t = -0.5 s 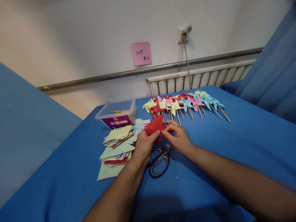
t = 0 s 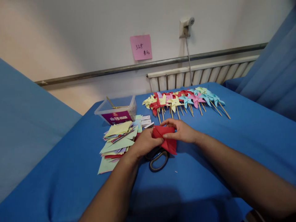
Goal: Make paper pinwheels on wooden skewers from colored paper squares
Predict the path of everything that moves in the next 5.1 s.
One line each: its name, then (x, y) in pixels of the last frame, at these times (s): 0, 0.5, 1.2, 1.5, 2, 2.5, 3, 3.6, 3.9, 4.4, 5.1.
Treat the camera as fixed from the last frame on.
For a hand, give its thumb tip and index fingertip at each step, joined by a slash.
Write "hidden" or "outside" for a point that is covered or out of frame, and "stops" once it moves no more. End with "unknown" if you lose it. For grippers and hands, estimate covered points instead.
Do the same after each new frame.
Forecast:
red paper pinwheel: (165, 137) (163, 128) (161, 128) (153, 125) (155, 125) (157, 125) (157, 125) (157, 126) (159, 127) (164, 137) (163, 127)
left hand: (165, 141)/(167, 136) (162, 128)/(161, 126) (161, 128)/(158, 130) (154, 125)/(153, 122) (157, 127)/(154, 127) (160, 128)/(156, 130) (161, 128)/(158, 130) (161, 129)/(158, 131) (161, 130)/(157, 132) (163, 141)/(164, 140) (163, 128)/(162, 128)
right hand: (164, 137)/(161, 127) (164, 124)/(167, 121) (165, 125)/(167, 119) (168, 135)/(158, 128) (160, 134)/(161, 134) (164, 128)/(166, 131) (165, 128)/(166, 131) (165, 128)/(166, 131) (166, 124)/(167, 121) (163, 137)/(163, 131) (164, 124)/(167, 122)

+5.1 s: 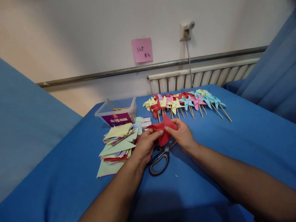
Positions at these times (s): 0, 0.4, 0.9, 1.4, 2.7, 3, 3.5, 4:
red paper pinwheel: (164, 129) (160, 129) (157, 127) (159, 129) (160, 131) (164, 135) (166, 143) (163, 131)
left hand: (164, 131)/(163, 131) (160, 130)/(160, 130) (157, 129)/(157, 127) (162, 131)/(161, 128) (163, 131)/(162, 131) (165, 137)/(166, 135) (167, 144)/(164, 147) (163, 132)/(162, 131)
right hand: (164, 127)/(168, 124) (165, 132)/(165, 120) (161, 138)/(160, 137) (164, 132)/(167, 135) (164, 133)/(167, 136) (166, 129)/(167, 122) (165, 141)/(162, 132) (164, 128)/(167, 124)

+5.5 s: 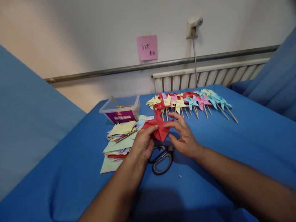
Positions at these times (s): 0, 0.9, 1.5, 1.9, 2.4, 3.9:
red paper pinwheel: (159, 125) (163, 126) (164, 127) (164, 128) (167, 132) (163, 115)
left hand: (160, 126)/(159, 124) (166, 129)/(165, 126) (167, 129)/(166, 126) (166, 130)/(165, 128) (169, 135)/(167, 134) (164, 117)/(159, 121)
right hand: (171, 135)/(165, 128) (168, 130)/(171, 134) (167, 130)/(170, 134) (169, 125)/(172, 125) (167, 131)/(170, 126) (181, 112)/(178, 117)

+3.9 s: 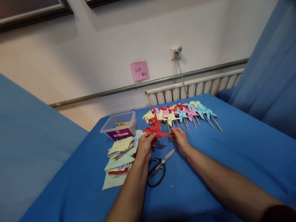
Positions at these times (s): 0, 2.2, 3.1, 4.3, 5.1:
red paper pinwheel: (156, 132) (142, 130) (142, 130) (152, 132) (153, 132)
left hand: (157, 134)/(154, 137) (143, 132)/(141, 134) (142, 132)/(140, 134) (152, 134)/(149, 137) (153, 134)/(150, 137)

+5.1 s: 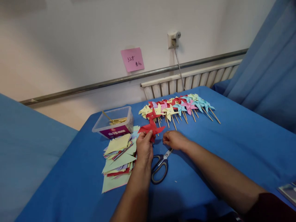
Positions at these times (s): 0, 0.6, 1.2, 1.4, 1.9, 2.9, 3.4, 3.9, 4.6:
right hand: (164, 142)/(165, 143) (167, 141)/(165, 140) (168, 141)/(167, 143) (168, 140)/(167, 140) (168, 139)/(166, 139) (169, 140)/(166, 140) (169, 138)/(168, 139) (170, 136)/(168, 136) (170, 135)/(170, 136)

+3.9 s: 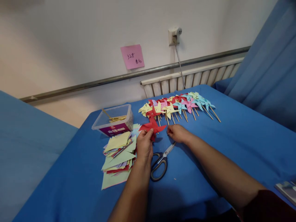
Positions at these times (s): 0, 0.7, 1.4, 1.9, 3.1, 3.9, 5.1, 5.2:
small metal pin: hidden hidden hidden hidden (166, 124) (161, 130) hidden hidden
left hand: (154, 129)/(152, 132) (154, 129)/(152, 132) (154, 129)/(152, 132) (154, 129)/(151, 132) (155, 130)/(154, 131) (161, 131)/(160, 131) (160, 131)/(159, 134) (160, 131)/(159, 134)
right hand: (169, 134)/(168, 135) (169, 133)/(169, 135) (169, 136)/(167, 138) (169, 136)/(168, 136) (167, 124)/(166, 125) (163, 129)/(163, 130) stops

